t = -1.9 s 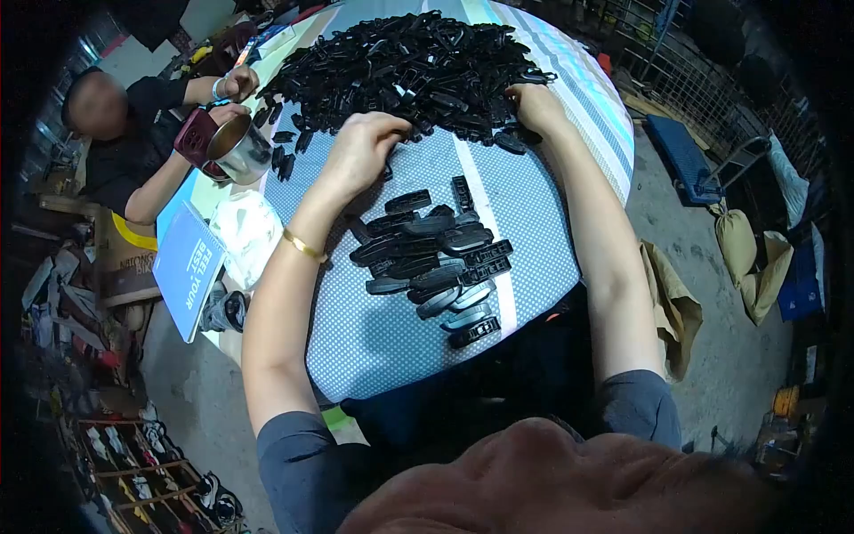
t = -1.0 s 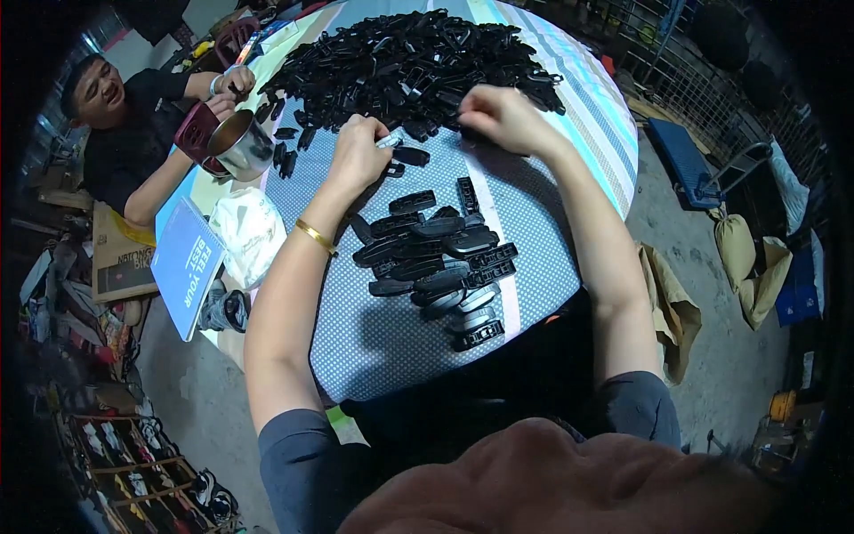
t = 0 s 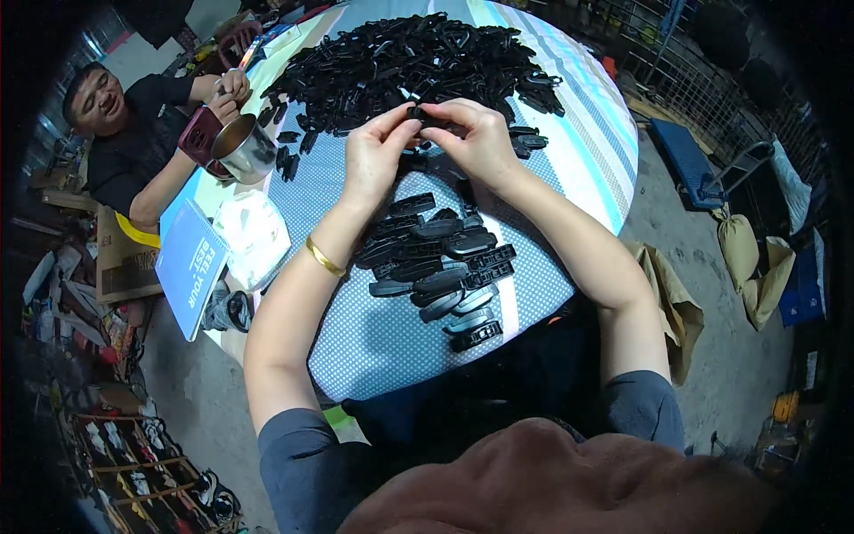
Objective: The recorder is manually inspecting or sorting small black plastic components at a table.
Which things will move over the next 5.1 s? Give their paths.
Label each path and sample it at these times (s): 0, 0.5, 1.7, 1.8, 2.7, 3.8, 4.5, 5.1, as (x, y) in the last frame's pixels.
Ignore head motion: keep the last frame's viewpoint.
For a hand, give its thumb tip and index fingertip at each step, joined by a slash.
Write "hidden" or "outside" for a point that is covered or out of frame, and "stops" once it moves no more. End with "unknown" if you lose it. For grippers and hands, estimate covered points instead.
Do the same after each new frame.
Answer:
black plastic buckle body: (415, 120) (419, 126) (411, 205) stops
black plastic buckle body: hidden hidden (378, 127) (378, 126) (405, 127) (407, 124) (381, 220) (381, 220)
black plastic loop clip: hidden hidden (397, 138) (396, 135) (409, 123) (410, 124) hidden hidden
black plastic loop clip: hidden hidden (386, 174) (386, 174) (386, 174) (386, 174) (393, 142) (406, 126)
left hand: (416, 126)/(413, 109) (408, 118)/(417, 105) (375, 131)/(378, 122) (377, 133)/(379, 124) (400, 124)/(399, 112) (391, 117)/(404, 105) (388, 152)/(386, 135) (401, 134)/(402, 113)
right hand: (424, 132)/(424, 109) (416, 150)/(417, 125) (411, 152)/(407, 143) (412, 150)/(407, 142) (415, 137)/(408, 114) (400, 147)/(400, 127) (429, 133)/(417, 118) (417, 130)/(409, 126)

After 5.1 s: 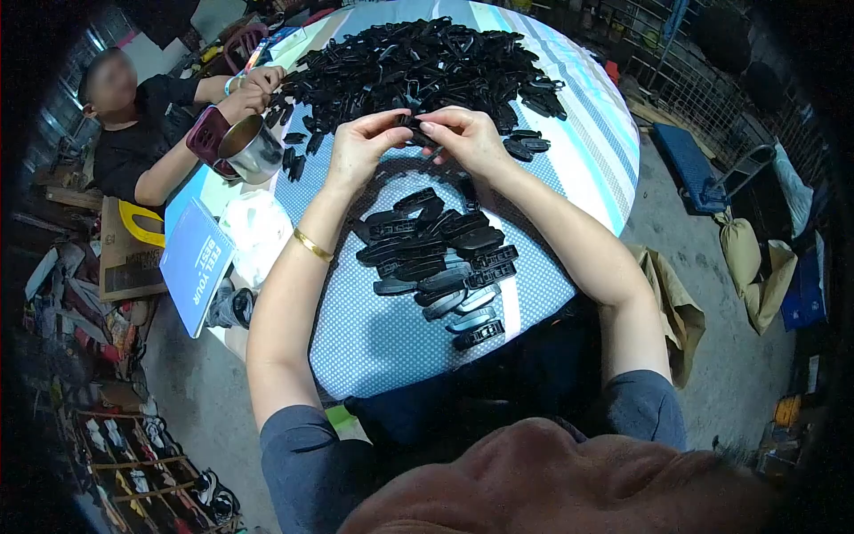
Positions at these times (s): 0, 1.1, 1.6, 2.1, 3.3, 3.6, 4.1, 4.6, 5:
black plastic buckle body: (418, 129) (410, 196) (438, 203) (438, 203) hidden hidden hidden hidden hidden
black plastic buckle body: hidden hidden (437, 137) (415, 131) (406, 122) (419, 128) (428, 190) hidden hidden
black plastic loop clip: hidden hidden (539, 97) (496, 90) (410, 120) (421, 128) hidden hidden hidden
black plastic buckle body: hidden hidden hidden hidden hidden hidden hidden (438, 121) (420, 130)
black plastic loop clip: hidden hidden hidden hidden hidden hidden hidden (527, 106) (449, 95)
left hand: (406, 133)/(407, 113) (425, 173)/(435, 156) (425, 149)/(430, 131) (419, 151)/(409, 141) (407, 131)/(402, 113) (401, 124)/(409, 108) (431, 197)/(437, 173) (426, 135)/(432, 127) (422, 139)/(415, 130)
right hand: (422, 130)/(414, 125) (489, 113)/(484, 102) (531, 106)/(541, 102) (495, 91)/(496, 83) (422, 142)/(413, 115) (412, 148)/(411, 128) (519, 97)/(515, 89) (525, 111)/(536, 106) (453, 101)/(450, 81)

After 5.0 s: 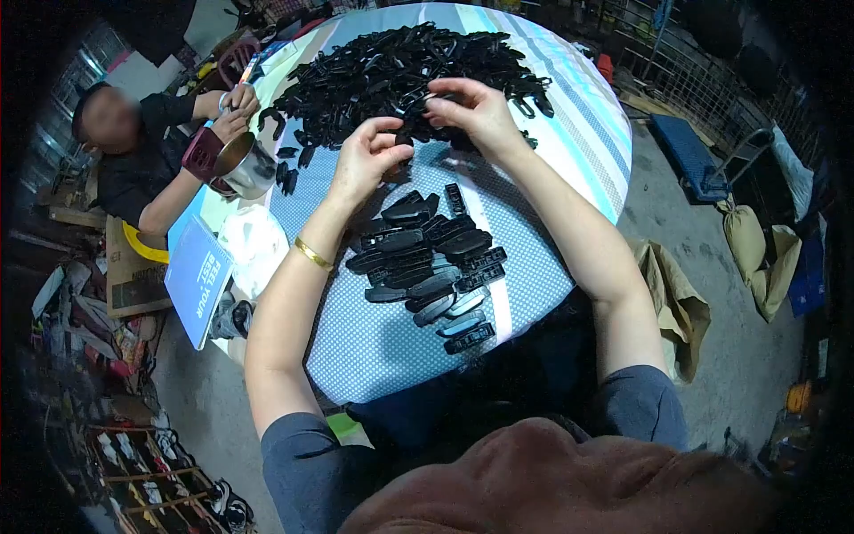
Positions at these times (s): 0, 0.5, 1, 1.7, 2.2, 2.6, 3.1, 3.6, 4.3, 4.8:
black plastic loop clip: (428, 100) (401, 132) (406, 142) hidden hidden hidden hidden hidden hidden hidden
black plastic buckle body: hidden hidden hidden hidden (439, 135) (382, 144) (394, 142) (400, 144) hidden hidden
black plastic loop clip: hidden hidden hidden (519, 97) (455, 86) (400, 131) (398, 140) (403, 144) hidden hidden
black plastic loop clip: hidden hidden hidden hidden hidden hidden hidden hidden (539, 97) (487, 87)
left hand: (405, 147)/(399, 138) (394, 144)/(391, 126) (388, 138)/(397, 122) (446, 166)/(447, 148) (441, 150)/(440, 128) (381, 138)/(388, 131) (391, 152)/(395, 138) (383, 139)/(392, 124) (469, 164)/(479, 150) (465, 154)/(456, 143)
right hand: (432, 106)/(429, 86) (405, 146)/(402, 126) (396, 162)/(400, 150) (518, 107)/(523, 104) (455, 94)/(455, 78) (410, 150)/(401, 126) (408, 155)/(397, 134) (396, 164)/(400, 154) (536, 104)/(546, 104) (486, 92)/(486, 87)

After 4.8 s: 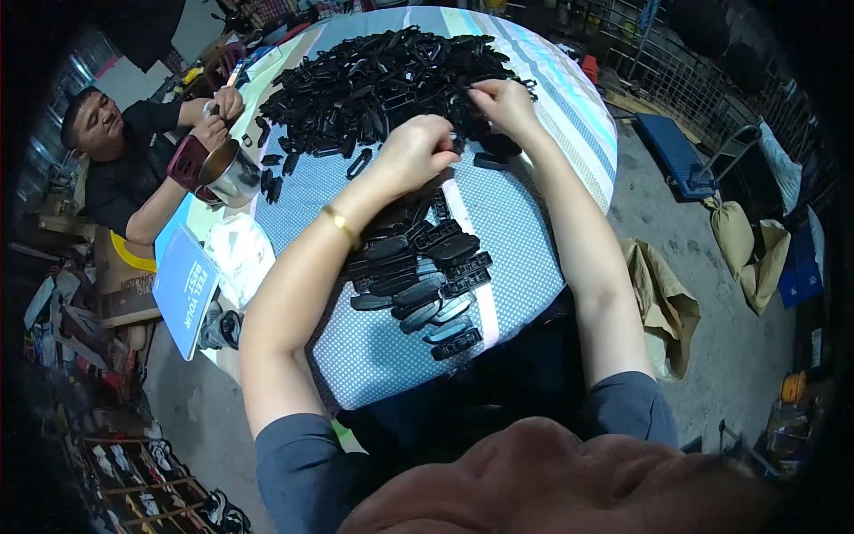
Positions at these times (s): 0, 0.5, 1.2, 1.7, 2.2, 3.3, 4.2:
black plastic buckle body: (456, 142) (381, 142) (385, 149) (397, 227) stops
black plastic loop clip: (471, 91) (387, 140) (389, 148) hidden hidden hidden hidden
black plastic buckle body: hidden hidden hidden (442, 151) (430, 146) (393, 138) (450, 235)
black plastic loop clip: hidden hidden hidden (517, 98) (460, 80) (396, 136) hidden
left hand: (449, 159)/(440, 148) (380, 153)/(378, 133) (375, 143)/(383, 128) (435, 151)/(445, 140) (427, 144)/(416, 138) (380, 133)/(387, 117) (417, 144)/(430, 129)
right hand: (470, 96)/(470, 91) (397, 147)/(394, 140) (397, 164)/(394, 153) (523, 108)/(527, 106) (453, 84)/(452, 69) (390, 155)/(395, 137) (512, 106)/(516, 106)

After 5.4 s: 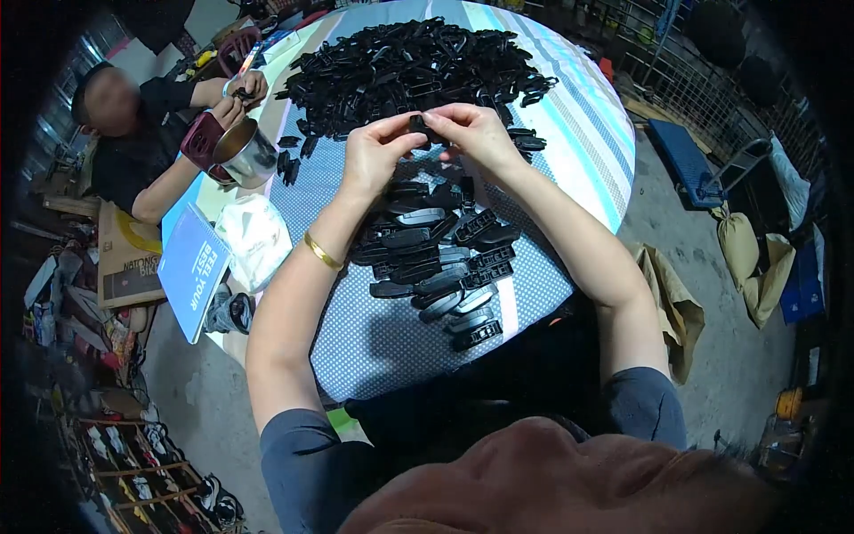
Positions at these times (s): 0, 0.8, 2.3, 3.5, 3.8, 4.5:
black plastic buckle body: (419, 128) (415, 123) (499, 238) stops
left hand: (419, 138)/(416, 119) (395, 112)/(410, 102) (418, 147)/(419, 134) (390, 113)/(405, 107) (385, 108)/(404, 103) (373, 107)/(399, 106)
right hand: (424, 117)/(420, 120) (410, 147)/(414, 130) (434, 116)/(423, 102) (415, 141)/(420, 129) (411, 141)/(417, 120) (451, 112)/(448, 103)

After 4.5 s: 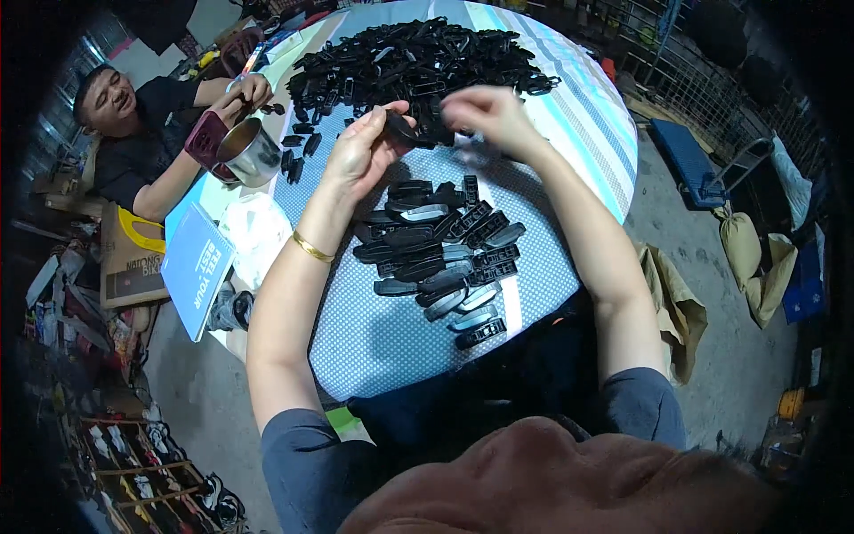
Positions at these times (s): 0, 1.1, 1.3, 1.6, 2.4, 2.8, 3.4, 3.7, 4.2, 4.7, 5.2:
black plastic buckle body: hidden (439, 135) (431, 117) (424, 122) (463, 116) (431, 117) (428, 115) (424, 122) (447, 232) hidden hidden
black plastic buckle body: hidden hidden hidden hidden hidden hidden hidden hidden hidden (411, 142) (429, 135)
black plastic loop clip: hidden hidden hidden hidden hidden hidden hidden hidden (457, 113) (455, 113) (438, 122)
left hand: (380, 105)/(406, 105) (426, 145)/(433, 126) (426, 134)/(426, 121) (419, 131)/(426, 123) (463, 177)/(462, 163) (420, 119)/(420, 105) (416, 108)/(422, 98) (415, 110)/(426, 100) (452, 178)/(456, 165) (408, 156)/(410, 135) (419, 143)/(413, 127)
right hand: (457, 111)/(454, 102) (460, 95)/(464, 92) (449, 104)/(444, 102) (436, 116)/(427, 114) (462, 96)/(454, 100) (439, 114)/(434, 114) (429, 125)/(434, 117) (425, 136)/(426, 129) (494, 111)/(504, 104) (470, 112)/(460, 96) (440, 121)/(430, 115)

